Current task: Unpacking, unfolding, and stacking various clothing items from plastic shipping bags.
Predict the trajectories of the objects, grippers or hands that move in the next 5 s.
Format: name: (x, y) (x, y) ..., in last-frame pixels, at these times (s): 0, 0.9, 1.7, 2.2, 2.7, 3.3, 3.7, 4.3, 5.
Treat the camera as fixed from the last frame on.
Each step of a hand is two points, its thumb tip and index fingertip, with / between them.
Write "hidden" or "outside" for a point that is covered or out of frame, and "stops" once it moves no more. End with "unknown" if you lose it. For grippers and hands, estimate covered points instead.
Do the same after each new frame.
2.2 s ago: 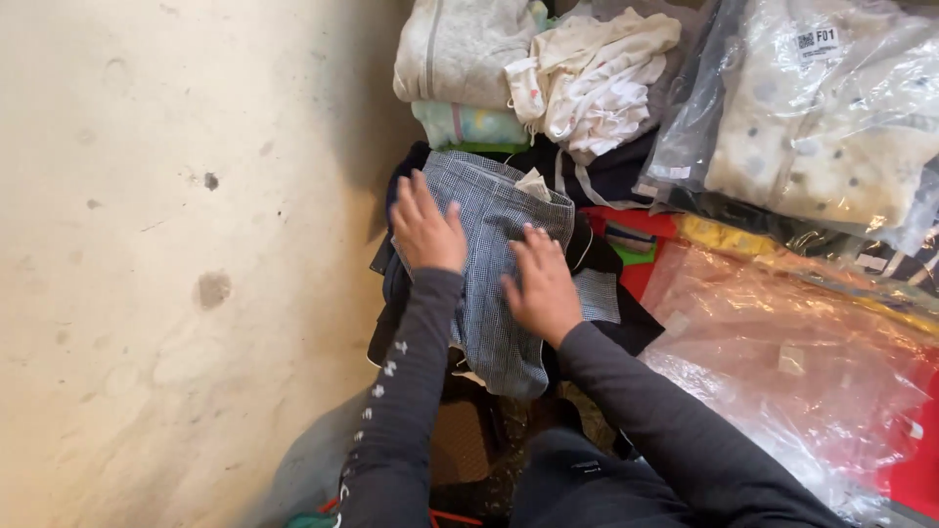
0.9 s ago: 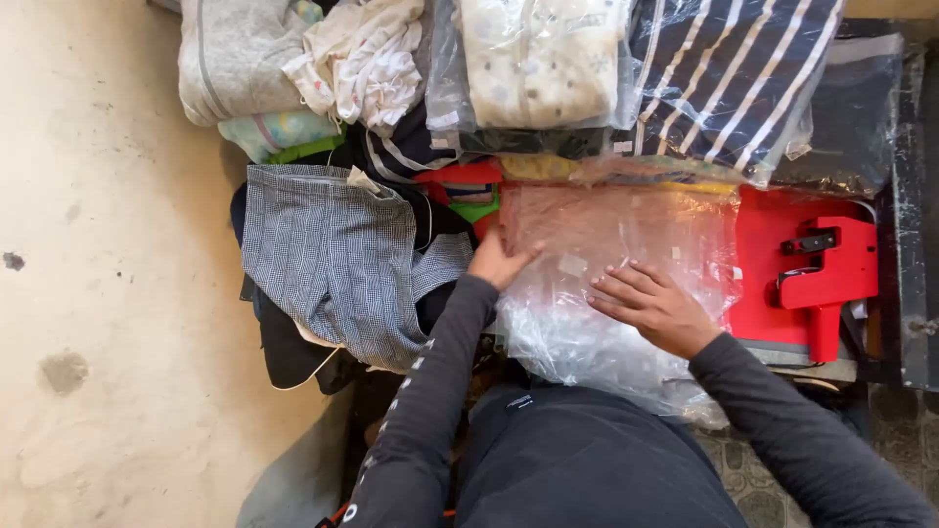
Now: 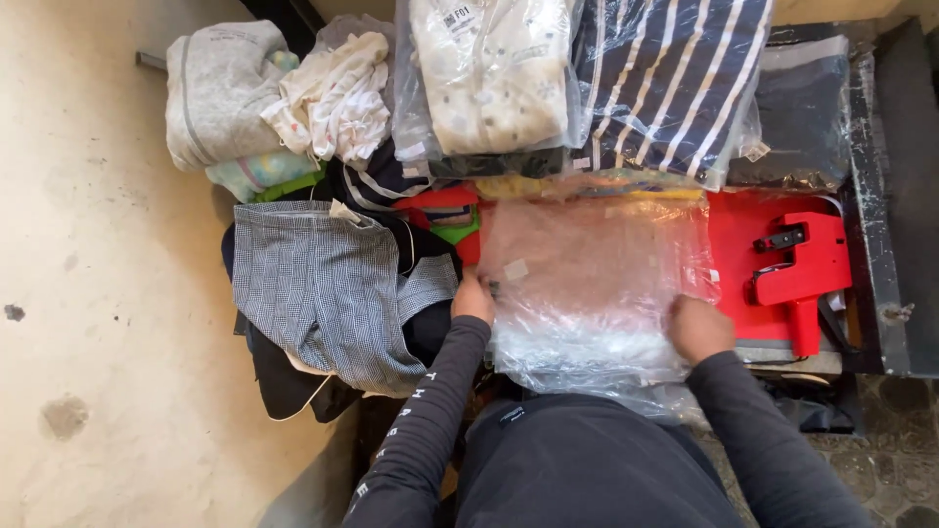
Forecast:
navy pants with gray waistband: (798, 117) (798, 117) (805, 103) (756, 279) (582, 285) stops
clear plastic bag with label: (798, 120) (798, 120) (805, 105) (773, 282) (582, 304) (573, 313) (575, 310) (582, 314) (573, 309)
clear plastic bag: (599, 293) (594, 294) (584, 280) stops
left hand: (488, 280)/(479, 273) (554, 307)/(526, 262) (548, 310)/(520, 263) (575, 307)/(569, 268) (534, 297)/(522, 294) (557, 334)/(554, 302) (547, 292)/(551, 280) (562, 304)/(560, 308) (561, 290)/(562, 299)
right hand: (665, 318)/(672, 305) (646, 286)/(649, 266) (788, 162)/(787, 134) (869, 267)/(854, 240) (636, 306)/(646, 292) (596, 361)/(593, 313) (576, 367)/(579, 331) (579, 361)/(584, 335) (592, 372)/(582, 359)

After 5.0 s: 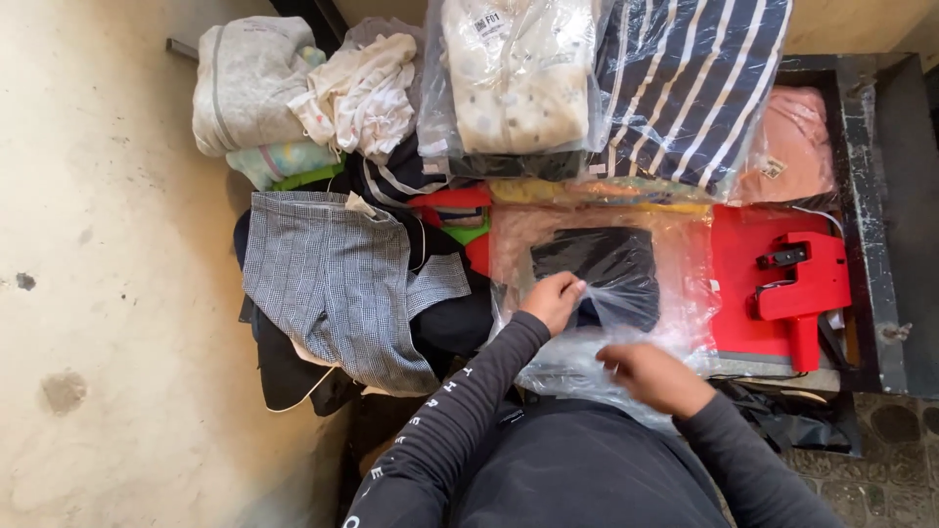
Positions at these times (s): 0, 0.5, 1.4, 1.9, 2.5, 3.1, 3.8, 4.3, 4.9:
navy pants with gray waistband: (600, 276) (600, 270) (611, 286) (636, 309) (675, 290) (624, 305) (632, 289) (707, 279) (553, 302)
clear plastic bag with label: (594, 308) (591, 296) (611, 303) (614, 307) (568, 289) (565, 270) (565, 270) (586, 286) (652, 269)
left hand: (582, 289)/(581, 299) (632, 337)/(633, 325) (547, 270)/(538, 248) (543, 258)/(522, 262) (525, 265)/(493, 242) (616, 312)/(581, 262) (632, 292)/(615, 250) (539, 263)/(544, 269) (491, 282)/(495, 278)
right hand: (613, 371)/(603, 358) (607, 327)/(597, 305) (618, 333)/(631, 284) (683, 284)/(681, 272) (717, 268)/(712, 271) (665, 270)/(661, 270) (615, 313)/(640, 276) (728, 321)/(726, 305) (612, 304)/(606, 275)

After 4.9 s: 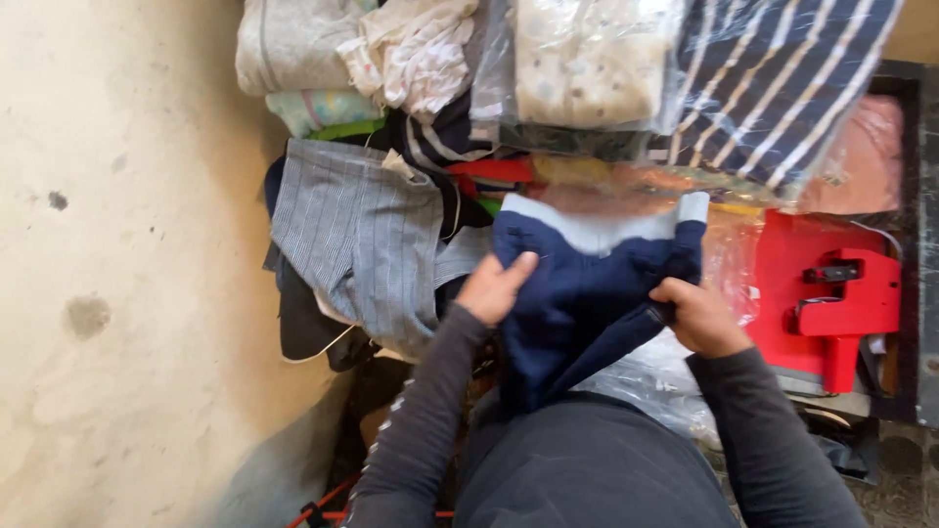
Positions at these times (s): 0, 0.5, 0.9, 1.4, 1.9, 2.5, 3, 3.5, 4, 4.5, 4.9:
navy pants with gray waistband: (590, 293) (382, 226) (390, 222) (387, 229) (366, 226) stops
clear plastic bag with label: (719, 279) (719, 279) (719, 279) (719, 279) (719, 279) (628, 295) (647, 283) (690, 253) stops
pink skirt with attached black leggings: (857, 158) (857, 158) (857, 158) (857, 158) (857, 158) (857, 158) (857, 158) (857, 158) (857, 158) (897, 273) (609, 298)
clear plastic bag with label: (857, 161) (857, 161) (857, 161) (857, 161) (857, 161) (857, 161) (857, 161) (857, 161) (857, 161) (909, 281) (599, 312)
left hand: (535, 263)/(537, 260) (278, 167)/(255, 151) (361, 296)/(369, 308) (315, 282)/(292, 284) (502, 281)/(477, 245) (563, 271)/(535, 250) (581, 257)/(573, 220) (607, 306)/(581, 258) (609, 319)/(594, 278) (605, 291)/(591, 270) (552, 245)/(550, 238)
right hand: (651, 305)/(649, 275) (444, 236)/(456, 217) (405, 327)/(437, 291) (447, 310)/(465, 289) (567, 294)/(566, 279) (646, 331)/(653, 301) (647, 317)/(671, 286) (643, 332)/(659, 295) (812, 212)/(814, 201) (857, 304)/(888, 274) (649, 356)/(645, 358)

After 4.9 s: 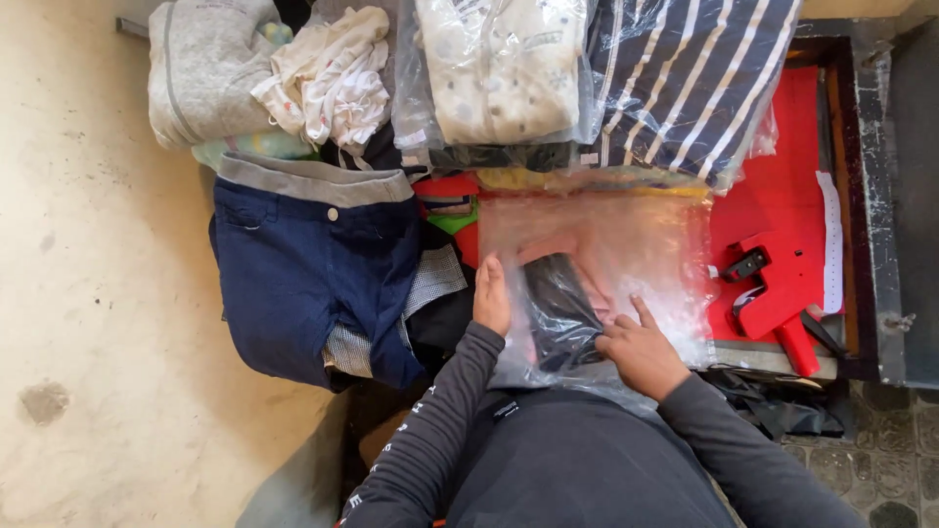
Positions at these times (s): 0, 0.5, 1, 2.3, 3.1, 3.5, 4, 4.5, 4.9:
pink skirt with attached black leggings: (565, 305) (561, 298) (586, 250) (599, 280) (642, 285) (721, 273) (625, 294) (580, 283) (575, 284)
clear plastic bag with label: (558, 320) (551, 317) (579, 289) (619, 294) (575, 287) (583, 284) (554, 288) (587, 290) (587, 290)
left hand: (499, 262)/(501, 251) (504, 282)/(495, 282) (535, 349)/(526, 347) (536, 257)/(517, 230) (501, 254)/(492, 238) (553, 296)/(531, 253) (503, 246)/(514, 243) (566, 263)/(541, 247) (534, 275)/(536, 269)
right hand: (618, 353)/(614, 355) (601, 304)/(616, 280) (596, 287)/(599, 275) (652, 270)/(646, 274) (686, 278)/(685, 271) (762, 264)/(771, 249) (661, 271)/(678, 246) (584, 302)/(590, 296) (607, 286)/(619, 261)

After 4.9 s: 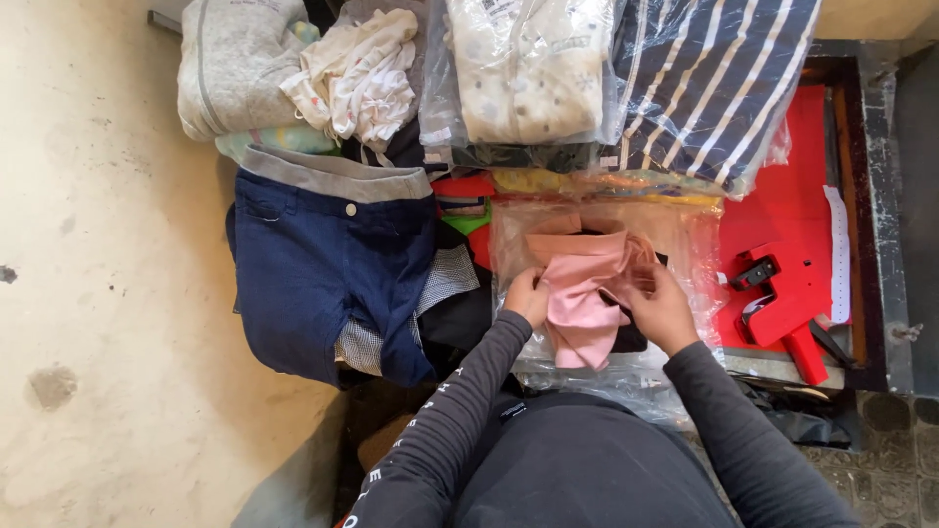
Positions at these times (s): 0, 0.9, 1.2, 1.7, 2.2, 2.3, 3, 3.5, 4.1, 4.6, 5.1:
pink skirt with attached black leggings: (590, 290) (588, 299) (582, 278) (584, 309) (578, 284) (582, 284) (590, 302) (585, 268) (584, 260) (587, 285) (581, 286)
left hand: (548, 280)/(550, 276) (572, 288)/(564, 272) (545, 247)/(547, 242) (540, 258)/(544, 258) (549, 225)/(537, 244) (553, 220)/(544, 238) (556, 272)/(541, 253) (535, 249)/(511, 247) (573, 286)/(558, 282) (556, 326)/(546, 298) (562, 329)/(547, 321)
right hand: (623, 292)/(635, 268) (583, 297)/(620, 249) (627, 294)/(646, 259) (640, 300)/(636, 282) (649, 263)/(643, 261) (648, 265)/(640, 259) (631, 278)/(629, 283) (671, 242)/(669, 251) (601, 309)/(598, 301) (642, 321)/(641, 315) (597, 328)/(596, 318)

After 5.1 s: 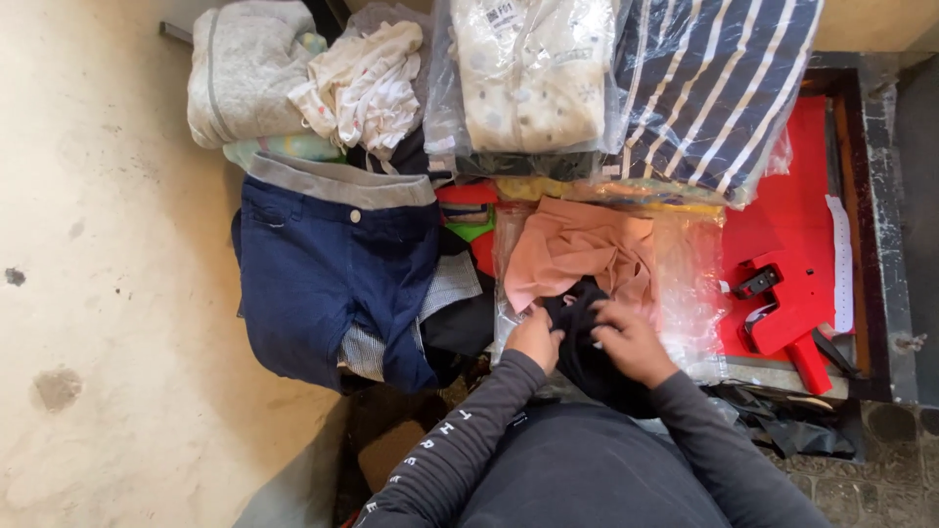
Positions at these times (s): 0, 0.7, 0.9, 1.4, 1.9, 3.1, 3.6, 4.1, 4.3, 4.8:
pink skirt with attached black leggings: (582, 293) (586, 294) (587, 298) (590, 301) (599, 303) (439, 367) (362, 266) (376, 267) (353, 274) (353, 269)
left hand: (564, 336)/(548, 328) (550, 257)/(538, 239) (529, 252)/(529, 224) (555, 255)/(555, 241) (537, 282)/(546, 266) (351, 335)/(354, 318) (321, 287)/(310, 273) (309, 314)/(293, 319) (305, 319)/(271, 300) (553, 319)/(535, 281)
right hand: (599, 335)/(598, 325) (592, 349)/(596, 316) (610, 333)/(606, 322) (620, 291)/(642, 274) (658, 289)/(670, 275) (500, 340)/(488, 328) (400, 333)/(384, 307) (398, 354)/(409, 338) (401, 360)/(396, 345) (593, 321)/(616, 289)

